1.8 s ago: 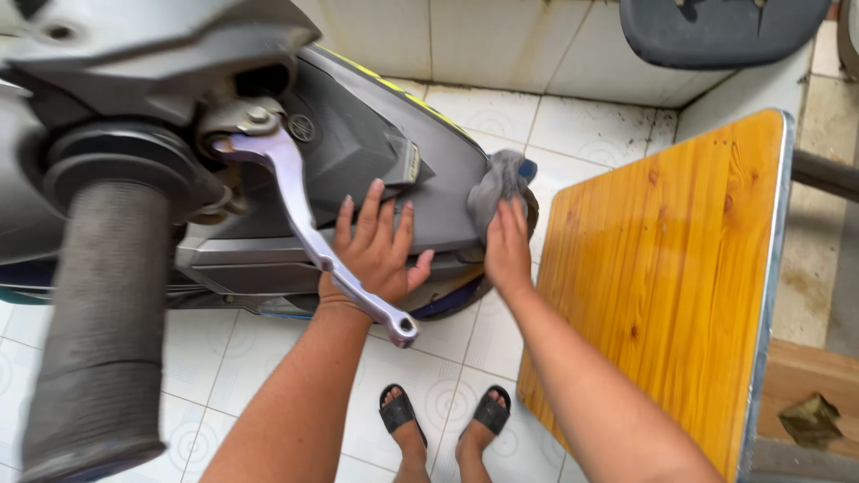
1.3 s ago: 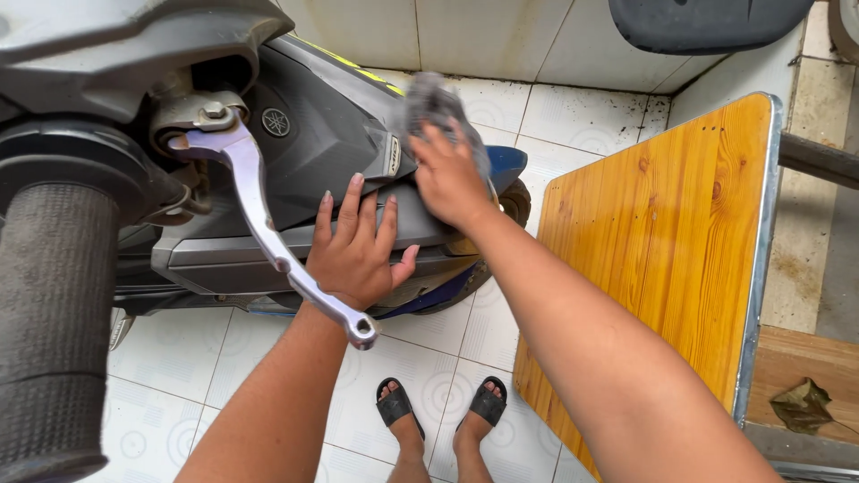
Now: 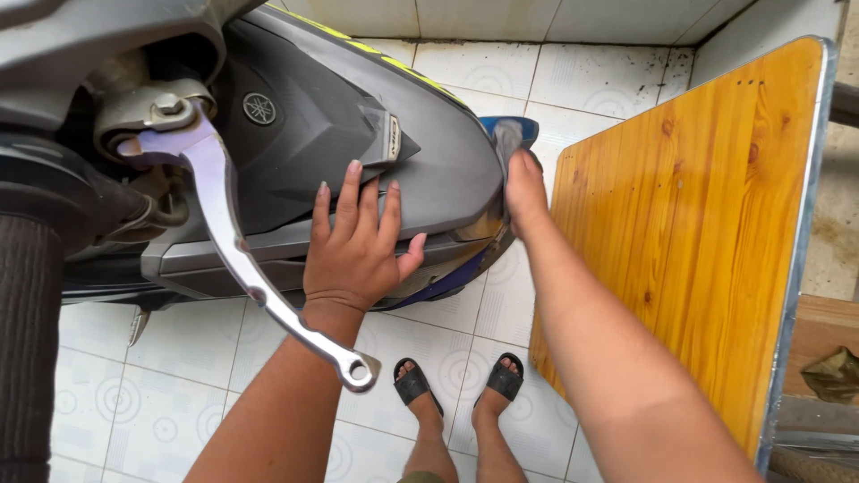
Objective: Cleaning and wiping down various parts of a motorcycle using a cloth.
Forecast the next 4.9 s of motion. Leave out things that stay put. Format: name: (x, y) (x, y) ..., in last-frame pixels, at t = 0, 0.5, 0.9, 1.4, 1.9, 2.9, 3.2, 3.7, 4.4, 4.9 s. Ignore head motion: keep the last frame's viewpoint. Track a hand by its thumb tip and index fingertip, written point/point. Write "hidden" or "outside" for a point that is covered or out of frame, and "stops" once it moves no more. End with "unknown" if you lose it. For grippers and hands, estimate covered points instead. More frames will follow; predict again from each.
gray cleaning cloth: (509, 141) (455, 280) (522, 215) (513, 243) (519, 247) (499, 148) (412, 68) (459, 134) (335, 268) (271, 290)
left hand: (419, 236)/(391, 191) (415, 239)/(387, 193) (416, 242)/(388, 196) (421, 246)/(391, 201) (418, 244)/(392, 202) (419, 244)/(393, 201) (418, 247)/(391, 203) (414, 244)/(387, 198) (340, 330)/(316, 300) (284, 319)/(283, 284)
right hand: (512, 152)/(495, 154) (434, 302)/(456, 289) (520, 209)/(529, 192) (530, 228)/(529, 231) (522, 237)/(521, 232) (495, 149)/(489, 149) (397, 83)/(398, 75) (453, 180)/(450, 163) (338, 314)/(326, 299) (298, 351)/(265, 330)

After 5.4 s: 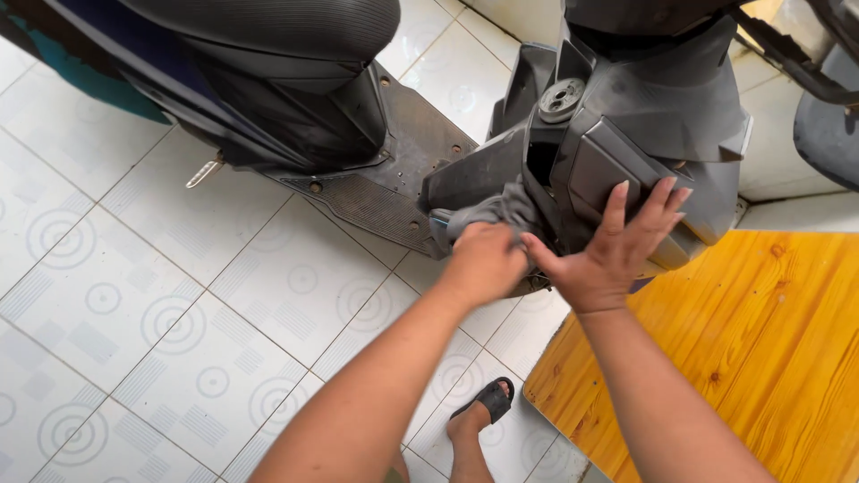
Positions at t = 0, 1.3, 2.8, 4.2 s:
gray cleaning cloth: (486, 219) (440, 240) (392, 240) outside
left hand: (521, 250)/(510, 244) (453, 237)/(465, 241) (386, 247)/(383, 224) outside
right hand: (526, 232)/(624, 185) (548, 212)/(622, 178) (552, 220)/(621, 189) outside

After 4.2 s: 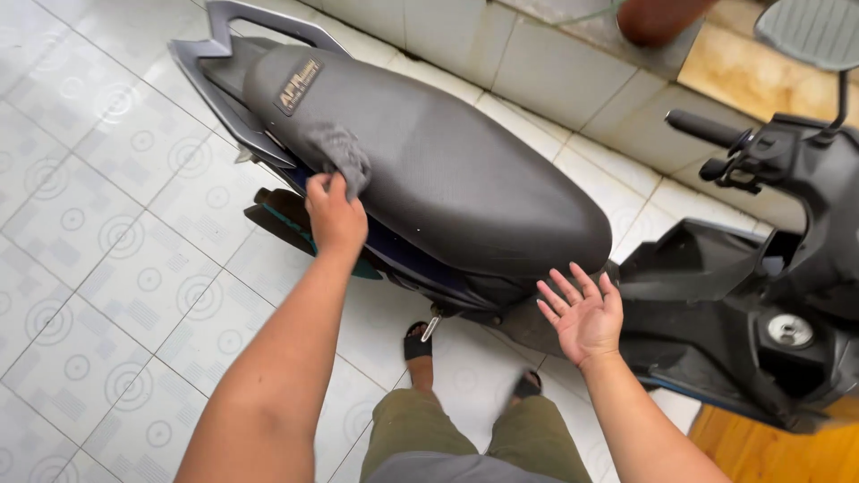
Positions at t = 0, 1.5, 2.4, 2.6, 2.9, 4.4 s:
gray cleaning cloth: (342, 158) (426, 90) (471, 123) (595, 200) (530, 145) (273, 30)
left hand: (355, 195)/(346, 170) (440, 118)/(429, 84) (486, 91)/(472, 85) (593, 191)/(585, 184) (531, 141)/(532, 127) (261, 27)/(259, 1)
right hand: (604, 275)/(571, 263) (597, 207)/(606, 201) (605, 204)/(613, 198) (603, 206)/(622, 199) (600, 204)/(618, 199) (360, 69)/(403, 63)

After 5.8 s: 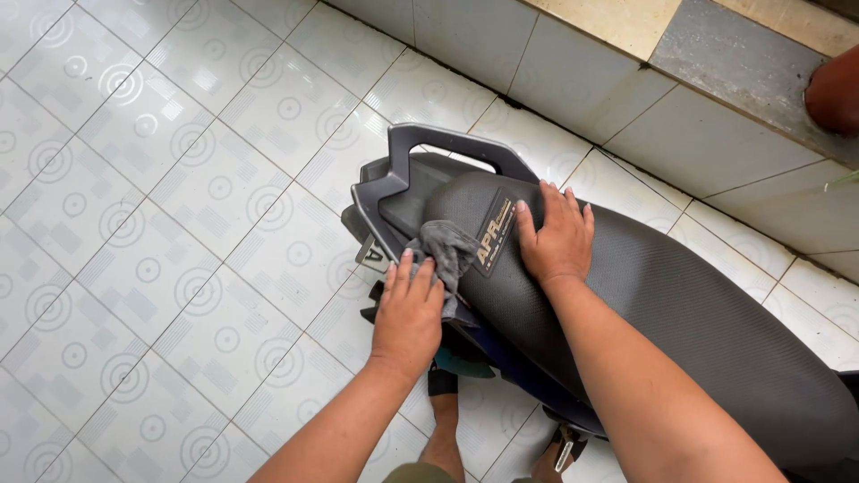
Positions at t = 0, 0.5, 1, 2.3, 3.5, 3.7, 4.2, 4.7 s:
gray cleaning cloth: (443, 255) (470, 298) (484, 248) (549, 280) (422, 242) (547, 323) (422, 249) (550, 447)
left hand: (429, 299)/(434, 277) (444, 276)/(452, 248) (355, 182)/(355, 182) (374, 172)/(363, 153) (394, 189)/(383, 163) (390, 186)/(380, 161) (392, 185)/(384, 162) (422, 199)/(433, 161)
right hand: (521, 207)/(545, 183) (480, 276)/(502, 246) (463, 257)/(488, 221) (537, 299)/(548, 267) (429, 268)/(413, 230) (549, 344)/(566, 317) (413, 278)/(417, 241) (567, 433)/(594, 431)

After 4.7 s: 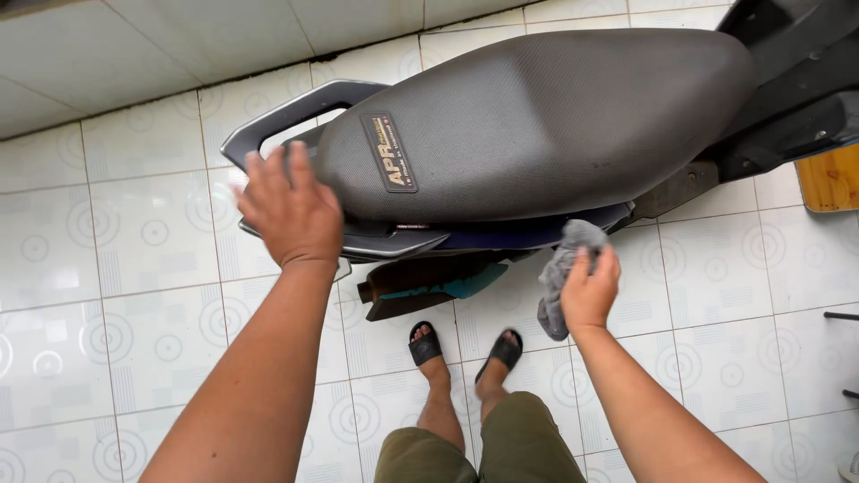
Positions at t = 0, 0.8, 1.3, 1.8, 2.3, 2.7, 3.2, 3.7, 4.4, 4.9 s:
gray cleaning cloth: (566, 275) (525, 235) (495, 232) (635, 200) (589, 236) (643, 192) (599, 208) (629, 107) (470, 119) (248, 120)
left hand: (304, 184)/(281, 146) (480, 178)/(459, 145) (475, 180)/(451, 148) (478, 178)/(454, 145) (479, 184)/(456, 152) (480, 184)/(455, 153) (476, 179)/(452, 150) (469, 170)/(449, 137) (456, 178)/(435, 144) (239, 150)/(234, 137)
right hand: (569, 254)/(585, 235) (536, 246)/(546, 223) (493, 255)/(498, 227) (628, 199)/(648, 190) (612, 215)/(611, 214) (635, 192)/(641, 186) (587, 220)/(606, 202) (626, 117)/(635, 89) (459, 142)/(466, 99) (245, 128)/(259, 104)

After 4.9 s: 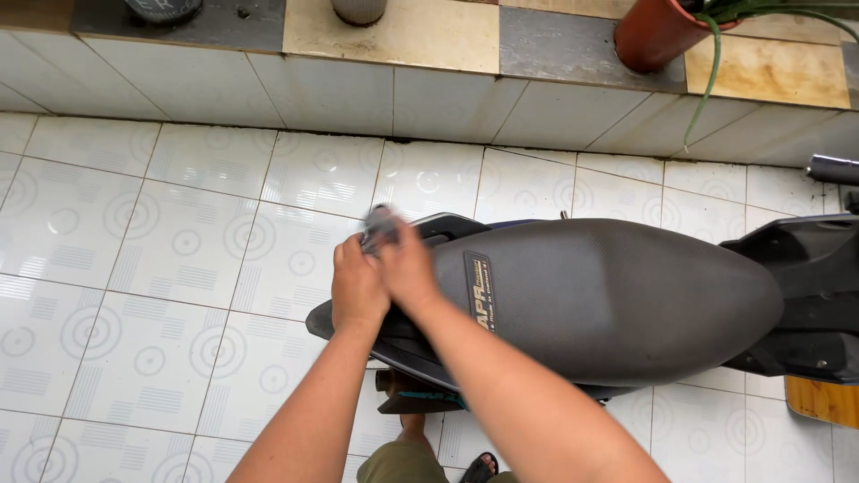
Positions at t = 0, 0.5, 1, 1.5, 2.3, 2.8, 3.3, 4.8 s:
gray cleaning cloth: (380, 228) (458, 232) (659, 258) (512, 238) (634, 232) (636, 245) (764, 288) (740, 271)
left hand: (367, 253)/(361, 236) (463, 251)/(443, 220) (509, 238)/(487, 218) (504, 243)/(487, 222) (508, 241)/(492, 219) (522, 247)/(520, 222) (630, 229)/(592, 206) (625, 230)/(597, 207)
right hand: (377, 236)/(392, 217) (471, 238)/(469, 208) (673, 248)/(678, 233) (498, 211)/(501, 223) (632, 208)/(630, 193) (642, 222)/(643, 220) (785, 280)/(780, 282) (746, 253)/(749, 258)

